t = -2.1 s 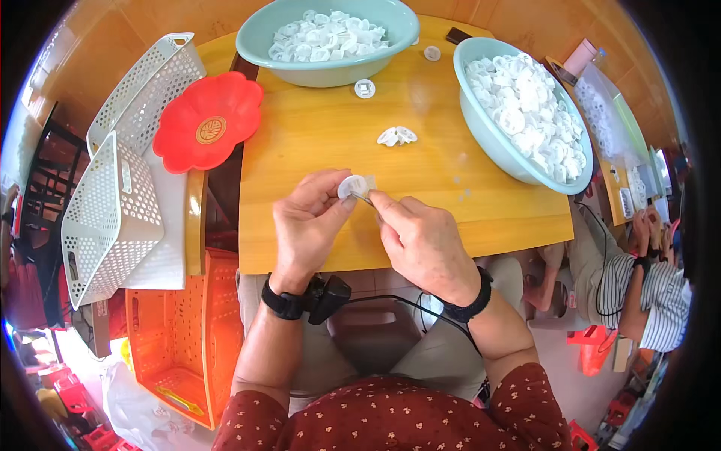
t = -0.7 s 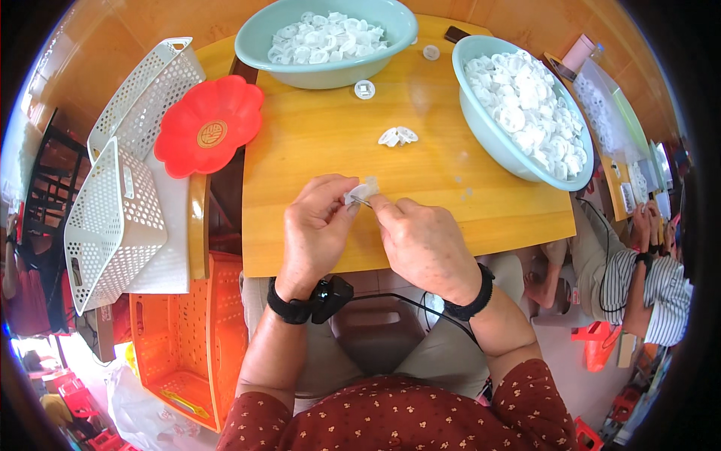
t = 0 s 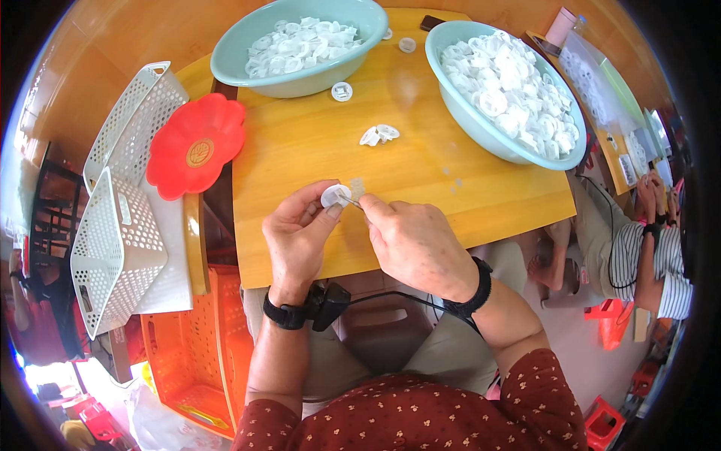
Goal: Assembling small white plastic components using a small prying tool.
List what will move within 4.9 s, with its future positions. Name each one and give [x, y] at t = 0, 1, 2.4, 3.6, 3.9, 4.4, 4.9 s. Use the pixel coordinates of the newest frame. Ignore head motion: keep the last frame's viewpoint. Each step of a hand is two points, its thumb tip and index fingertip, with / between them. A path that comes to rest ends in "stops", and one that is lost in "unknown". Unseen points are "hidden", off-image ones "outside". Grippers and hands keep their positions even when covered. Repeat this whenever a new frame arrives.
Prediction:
small metal prying tool: [356, 204] [407, 136] [383, 161] [362, 192] [355, 203] [357, 198] [357, 194]
round white plastic component: [336, 197] [286, 13] hidden hidden hidden hidden hidden
round white plastic component: [371, 136] [371, 136] [363, 196] [323, 186] [327, 188] stops
left hand: [339, 209]/[332, 184] [270, 28]/[275, 33] [356, 200]/[360, 144] [326, 198]/[319, 166] [332, 201]/[325, 171] stops
right hand: [379, 226]/[375, 207] [415, 149]/[397, 146] [382, 182]/[383, 194] [374, 210]/[364, 190] [369, 219]/[350, 185] [374, 218]/[348, 187] [378, 215]/[360, 191]

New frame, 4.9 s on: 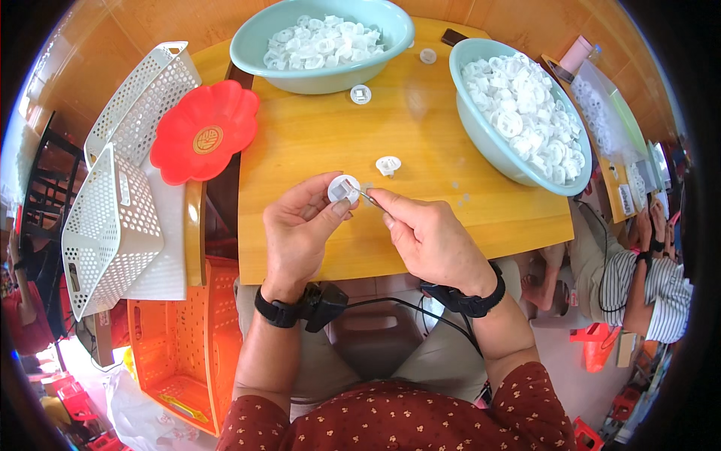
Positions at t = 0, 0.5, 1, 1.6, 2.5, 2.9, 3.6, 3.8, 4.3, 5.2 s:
small metal prying tool: [371, 200] [368, 200] [367, 204] [371, 205] [369, 206] [371, 207] [369, 211] [370, 214] [375, 207] [426, 148]
round white plastic component: [344, 191] [348, 193] [352, 199] [348, 187] [356, 195] [358, 197] [358, 202] [360, 206] [353, 199] hidden
left hand: [344, 204]/[340, 175] [348, 205]/[344, 177] [353, 212]/[349, 185] [351, 203]/[340, 174] [354, 208]/[349, 181] [356, 211]/[352, 182] [353, 212]/[355, 191] [354, 213]/[359, 195] [353, 211]/[353, 183] [311, 17]/[307, 14]
right hand: [390, 222]/[373, 196] [391, 224]/[379, 196] [391, 234]/[377, 200] [386, 224]/[369, 202] [396, 236]/[381, 200] [400, 233]/[384, 200] [402, 242]/[385, 204] [402, 242]/[389, 210] [399, 236]/[391, 205] [433, 164]/[419, 159]

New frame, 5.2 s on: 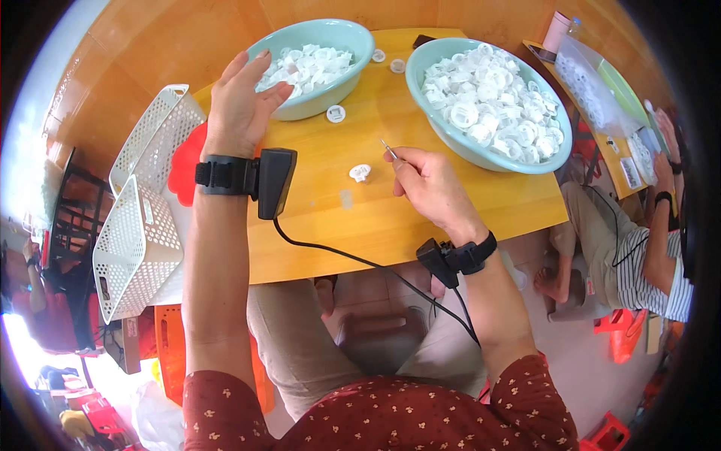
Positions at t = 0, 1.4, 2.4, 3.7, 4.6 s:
small metal prying tool: [391, 152] [366, 189] [338, 216] stops
round white plastic component: [359, 173] [349, 213] [315, 210] [323, 208] [332, 210]
left hand: [269, 61]/[271, 56] [348, 221]/[351, 196] [317, 219]/[312, 197] [324, 217]/[319, 198] [334, 219]/[329, 202]
right hand: [397, 165]/[387, 163] [363, 207]/[363, 209] [351, 226]/[331, 208] [357, 229]/[346, 213] [356, 241]/[349, 220]

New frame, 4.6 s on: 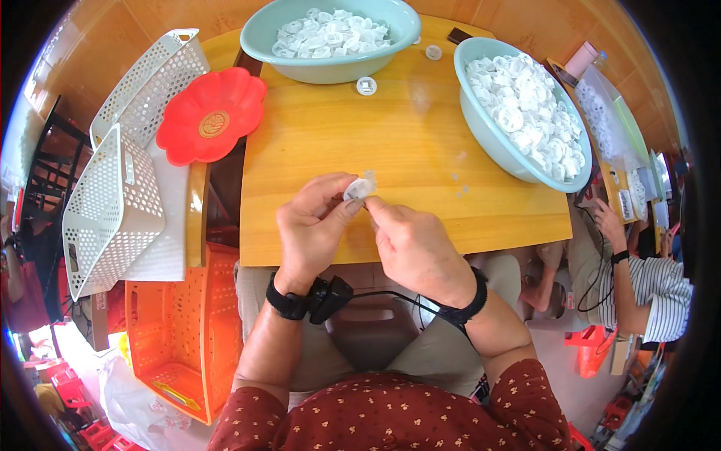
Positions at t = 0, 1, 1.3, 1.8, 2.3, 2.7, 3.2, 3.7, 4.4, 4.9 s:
round white plastic component: [358, 191] [358, 200] [361, 206] [345, 194] [349, 195] [351, 197] [349, 192] [353, 195] [358, 200] [365, 202]
left hand: [356, 201]/[353, 181] [355, 210]/[355, 187] [353, 215]/[361, 198] [346, 204]/[343, 179] [349, 205]/[346, 181] [348, 206]/[351, 184] [347, 201]/[347, 179] [352, 202]/[353, 182] [352, 211]/[361, 189] [357, 211]/[369, 187]
right hand: [379, 229]/[373, 205] [401, 235]/[387, 207] [400, 238]/[397, 226] [390, 226]/[394, 223] [385, 226]/[390, 223] [385, 230]/[385, 221] [385, 214]/[380, 207] [389, 220]/[395, 221] [391, 234]/[391, 229] [396, 224]/[397, 211]

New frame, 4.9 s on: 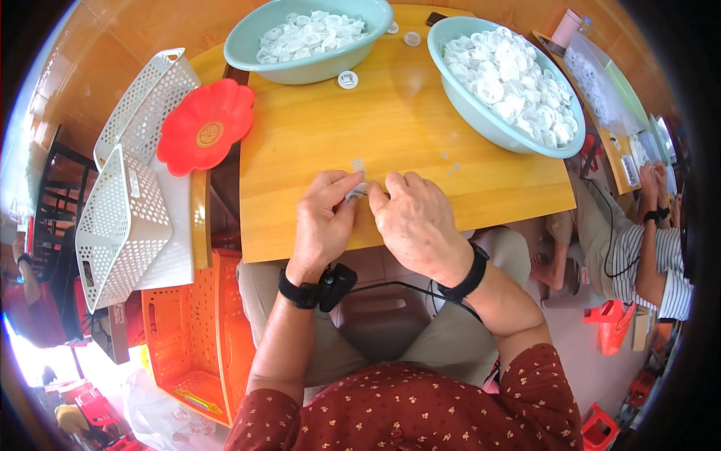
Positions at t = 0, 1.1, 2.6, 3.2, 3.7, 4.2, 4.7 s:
small metal prying tool: [366, 194] [359, 197] [436, 134] [426, 155] [542, 152] [549, 80] [503, 34]
red flower-shaped dish: [206, 129] [206, 129] [208, 124] [218, 138] outside [487, 1] outside
bunch of white plastic components: hidden hidden hidden hidden hidden [510, 67] [479, 41]
left hand: [350, 200]/[359, 175] [349, 198]/[353, 176] [225, 128]/[258, 143] [241, 196]/[249, 178] [409, 20]/outside [455, 38]/[444, 13] [448, 44]/[436, 22]
right hand: [388, 208]/[388, 195] [381, 219]/[382, 211] [439, 142]/[430, 149] [421, 160]/[421, 159] [530, 151]/[529, 137] [542, 80]/[535, 76] [491, 35]/[483, 35]

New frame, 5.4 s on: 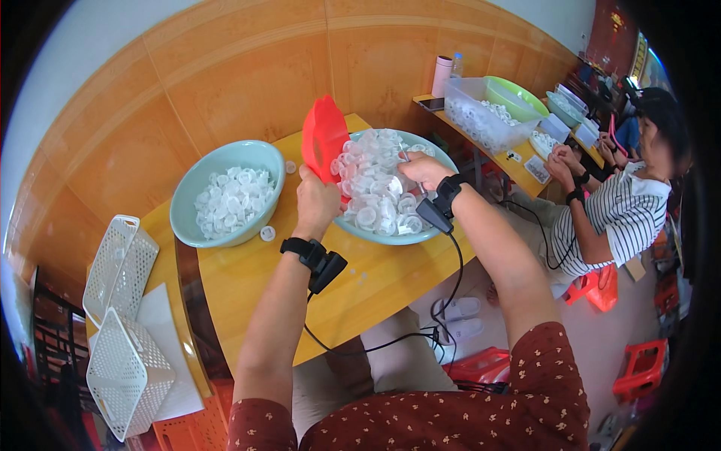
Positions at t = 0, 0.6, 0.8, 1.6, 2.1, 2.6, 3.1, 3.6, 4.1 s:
small metal prying tool: [406, 158] [369, 141] [354, 128] [422, 127] [429, 297] [424, 325] [428, 337] [423, 347] [425, 335]
red flower-shaped dish: [326, 140] [325, 137] [307, 150] [313, 165] [294, 304] [298, 282] stops
bunch of white plastic components: [358, 163] [351, 158] [336, 157] [309, 166] [290, 307] [295, 283] stops
left hand: [331, 184]/[320, 172] [333, 177]/[330, 164] [320, 181]/[322, 169] [312, 194]/[321, 181] [287, 340]/[294, 329] [269, 344]/[271, 343] unknown
right hand: [398, 168]/[392, 161] [362, 152]/[360, 149] [346, 145]/[347, 139] [401, 129]/[394, 128] [416, 304]/[415, 303] [412, 332]/[410, 325] [411, 343]/[408, 338] [409, 349]/[407, 343] [417, 342]/[412, 335]

